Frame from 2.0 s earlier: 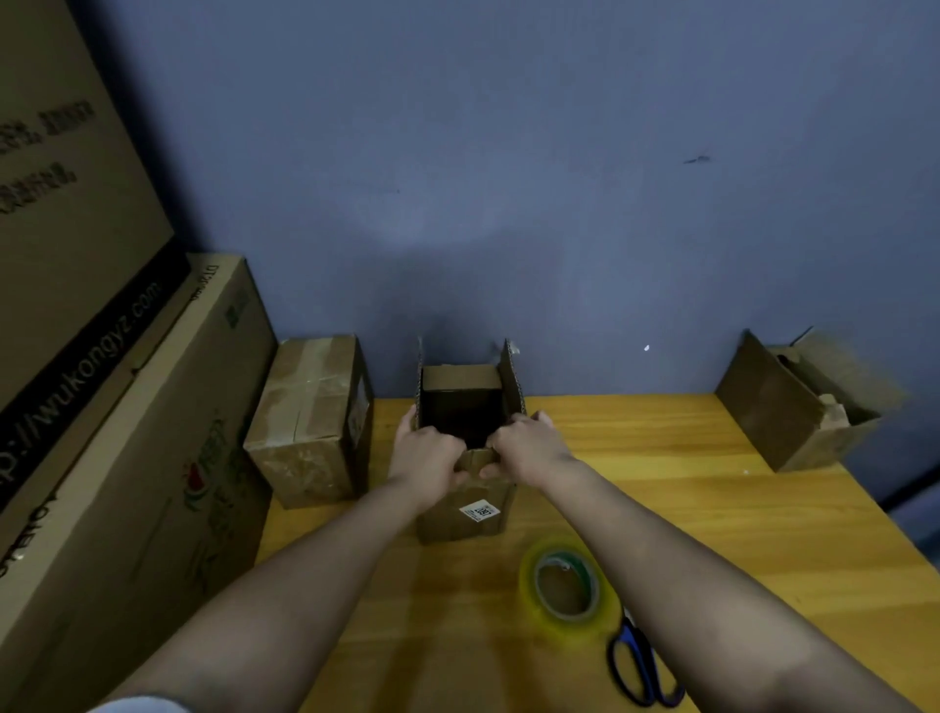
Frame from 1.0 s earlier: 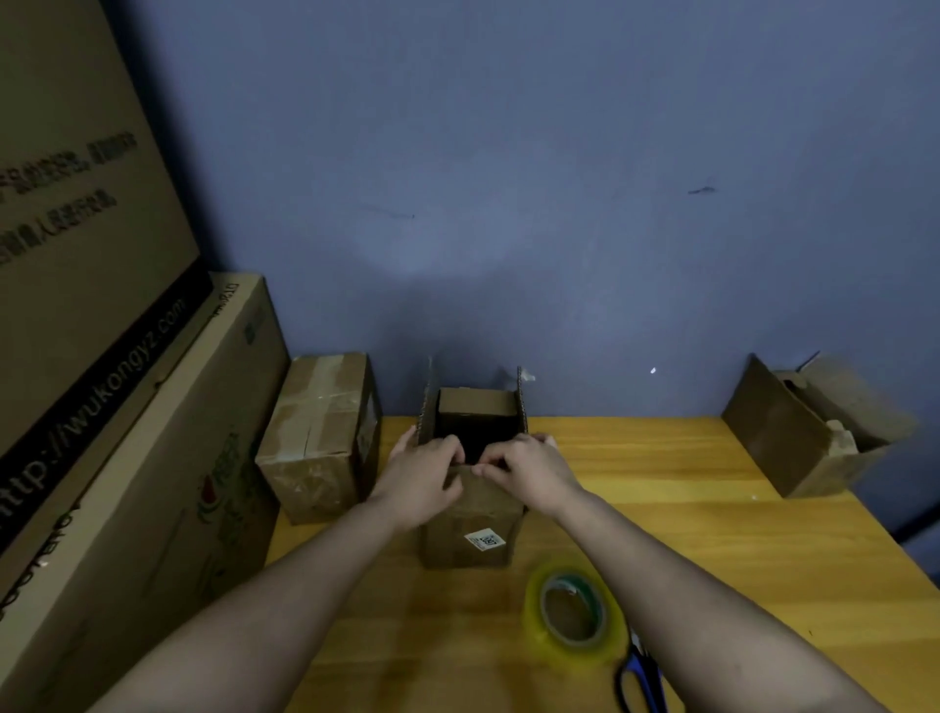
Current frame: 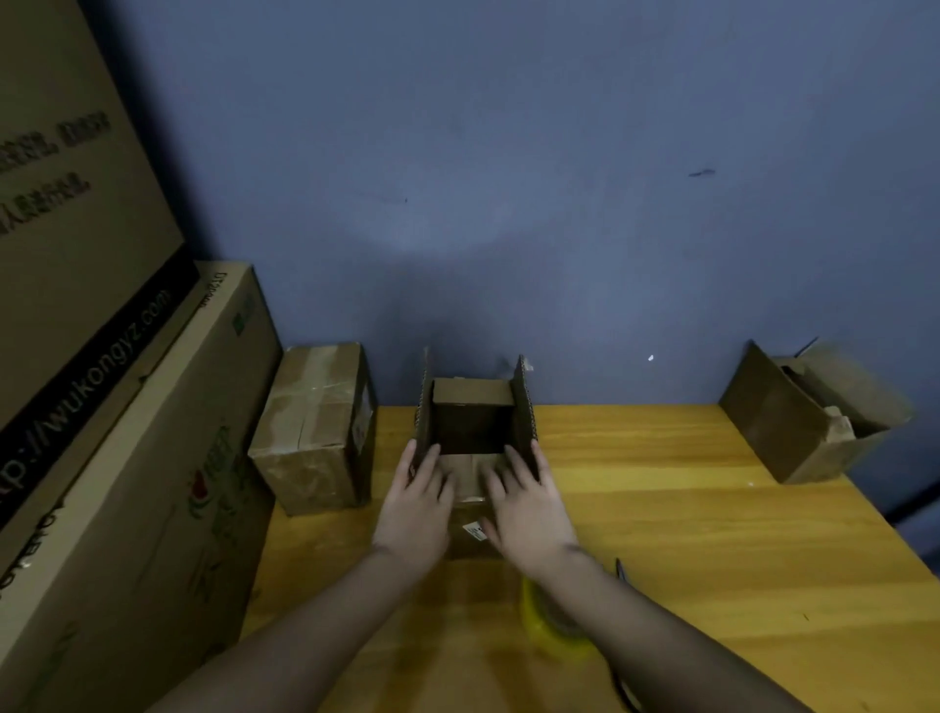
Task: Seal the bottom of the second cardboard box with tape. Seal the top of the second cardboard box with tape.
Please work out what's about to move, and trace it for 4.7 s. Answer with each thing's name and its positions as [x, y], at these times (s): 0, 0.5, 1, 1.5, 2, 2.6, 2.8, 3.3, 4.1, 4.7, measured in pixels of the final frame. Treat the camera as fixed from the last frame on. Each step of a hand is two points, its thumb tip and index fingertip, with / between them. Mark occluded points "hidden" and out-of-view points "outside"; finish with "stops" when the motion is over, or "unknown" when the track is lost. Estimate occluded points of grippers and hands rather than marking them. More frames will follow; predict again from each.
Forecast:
small cardboard box with white diamond label: [473, 460] [475, 460] [472, 456] [462, 460] [458, 459] [459, 457] [460, 455] [460, 447] [453, 446] [456, 459]
left hand: [456, 514]/[459, 459] [438, 463]/[390, 437] [441, 484]/[432, 469] [436, 490]/[423, 473] [464, 504]/[441, 432] [481, 456]/[456, 415] [486, 459]/[466, 414] [487, 460]/[463, 416] [457, 437]/[444, 404] [452, 473]/[445, 438]
right hand: [476, 509]/[483, 456] [522, 452]/[541, 443] [506, 486]/[512, 469] [494, 487]/[508, 457] [471, 497]/[485, 435] [484, 452]/[473, 430] [481, 451]/[476, 419] [458, 410]/[458, 376] [469, 443]/[470, 408] [462, 472]/[470, 436]

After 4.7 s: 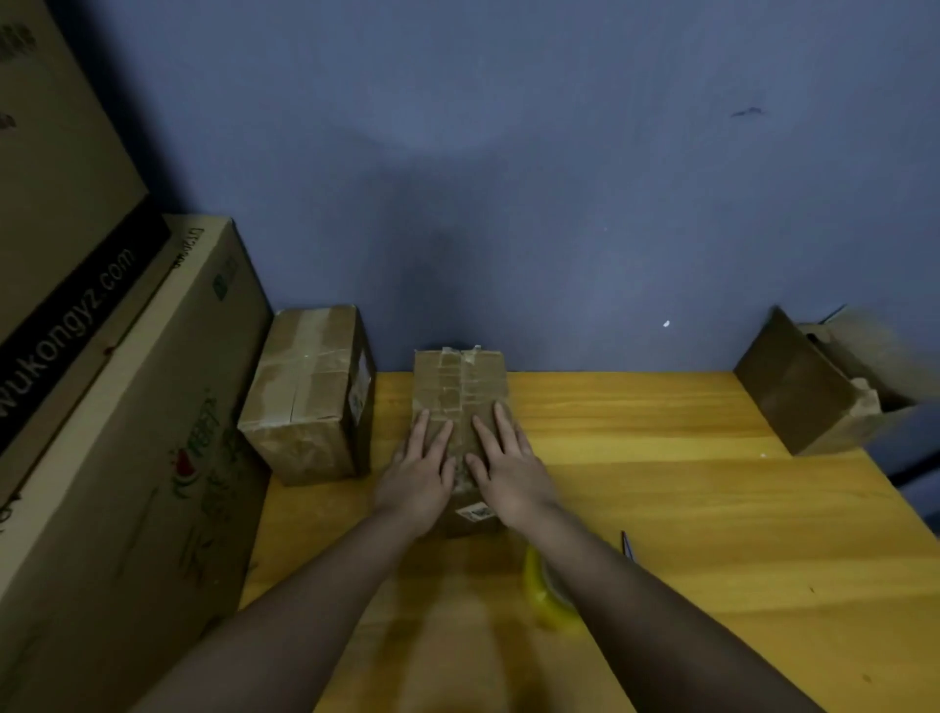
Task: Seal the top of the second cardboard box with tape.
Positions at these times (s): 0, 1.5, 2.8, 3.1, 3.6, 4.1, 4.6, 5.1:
yellow packing tape roll: [560, 587] [616, 517] [579, 411] [582, 430] [598, 442] [563, 435] [551, 431] [576, 418]
left hand: [456, 451]/[449, 414] [617, 546]/[620, 517] [582, 413]/[596, 412] [610, 424]/[598, 406] [636, 460]/[614, 421] [589, 413]/[580, 416] [585, 379]/[572, 410] [610, 403]/[605, 394]
right hand: [467, 450]/[476, 412] [661, 484]/[629, 478] [623, 387]/[624, 388] [628, 379]/[633, 391] [641, 375]/[647, 384] [611, 356]/[621, 368] [614, 332]/[622, 339] [648, 277]/[675, 282]

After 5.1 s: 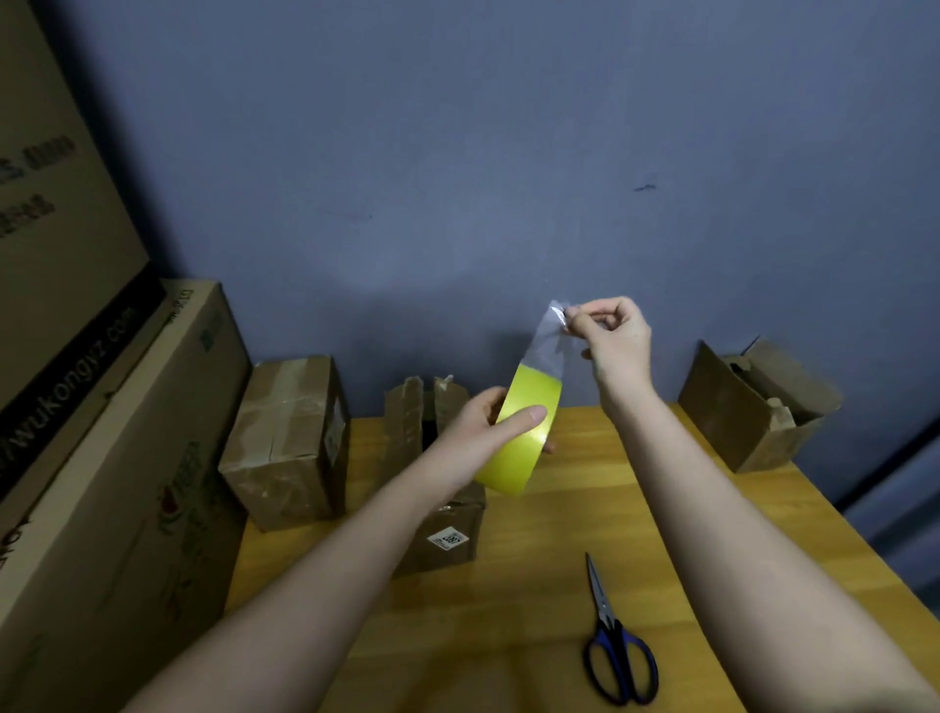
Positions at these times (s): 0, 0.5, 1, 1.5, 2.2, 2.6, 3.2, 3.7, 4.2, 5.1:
yellow packing tape roll: [520, 429] [465, 450] [447, 456] [421, 474] [435, 475] [432, 471] [440, 470] [431, 465] [436, 464] [434, 438]
left hand: [540, 409]/[539, 405] [493, 397]/[498, 428] [464, 432]/[467, 424] [419, 430]/[432, 440] [436, 436]/[441, 432] [434, 429]/[440, 438] [434, 421]/[443, 423] [421, 413]/[435, 417] [426, 411]/[437, 413] [433, 410]/[441, 412]
right hand: [567, 311]/[585, 314] [543, 278]/[555, 287] [499, 273]/[516, 277] [454, 323]/[460, 322] [449, 376]/[454, 378] [445, 378]/[450, 381] [421, 370]/[432, 376] [423, 380]/[431, 382] [421, 386]/[425, 391] [431, 400]/[432, 406]

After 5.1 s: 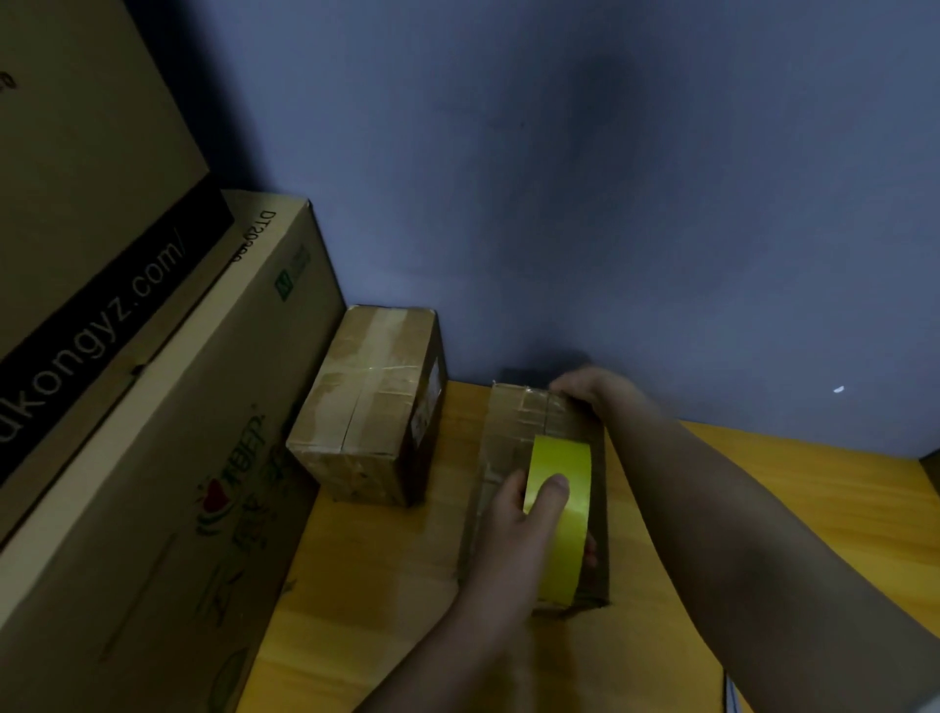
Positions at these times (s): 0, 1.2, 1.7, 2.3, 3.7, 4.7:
small cardboard box with white diamond label: [539, 492] [539, 492] [522, 507] [536, 508] [539, 516] [540, 521]
yellow packing tape roll: [555, 519] [556, 529] [559, 541] [606, 538] [610, 579] [611, 582]
left hand: [562, 472]/[574, 478] [509, 449]/[520, 449] [512, 627]/[508, 486] [508, 435]/[508, 383] [518, 478]/[543, 406] [528, 479]/[564, 419]
right hand: [550, 399]/[550, 409] [516, 558]/[590, 501] [550, 576]/[553, 531] [629, 545]/[616, 518] [626, 564]/[609, 572] [634, 562]/[610, 563]

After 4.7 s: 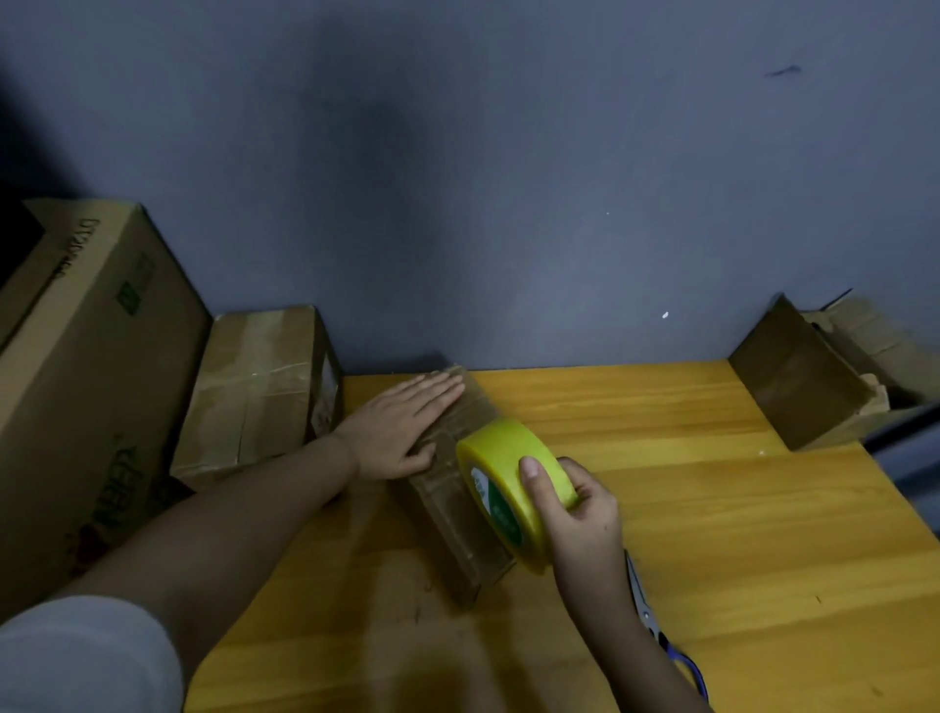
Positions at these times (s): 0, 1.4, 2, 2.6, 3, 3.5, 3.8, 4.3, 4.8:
small cardboard box with white diamond label: [458, 482] [480, 484] stops
yellow packing tape roll: [514, 491] [584, 581] [586, 581] [591, 579] stops
left hand: [437, 440]/[459, 379] [436, 438]/[457, 383] [438, 439]/[469, 390] [443, 433]/[470, 388] [446, 418]/[475, 380] [459, 401]/[468, 383] [451, 402]/[462, 388] [493, 456]/[528, 415] [512, 438]/[534, 408]
right hand: [527, 465]/[513, 480] [550, 506]/[575, 531] [554, 501]/[582, 521] [559, 496]/[587, 524] [567, 494]/[592, 507] [567, 495]/[592, 513] [565, 494]/[588, 517] stops

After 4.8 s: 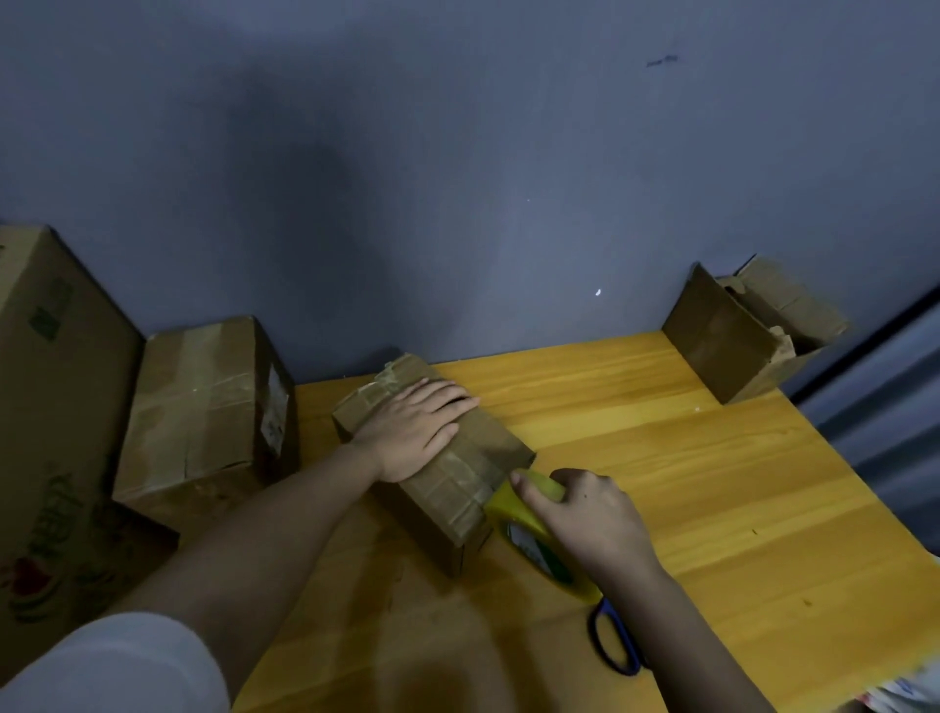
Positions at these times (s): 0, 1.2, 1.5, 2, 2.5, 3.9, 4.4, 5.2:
small cardboard box with white diamond label: [435, 462] [434, 460] [433, 460] [432, 459] [432, 458] [444, 435] stops
yellow packing tape roll: [542, 535] [543, 537] [542, 533] [544, 535] [547, 532] [492, 579] [507, 607] [480, 614]
left hand: [459, 419]/[480, 390] [475, 436]/[480, 395] [489, 439]/[500, 401] [511, 435]/[516, 426] [517, 435]/[499, 443] [504, 493]/[501, 423] [504, 496]/[503, 424] [483, 494]/[493, 428]
right hand: [512, 463]/[539, 485] [512, 463]/[541, 493] [515, 461]/[543, 484] [514, 462]/[542, 495] [543, 494]/[554, 532] [478, 571]/[475, 557] [493, 571]/[490, 583] [472, 574]/[465, 583]

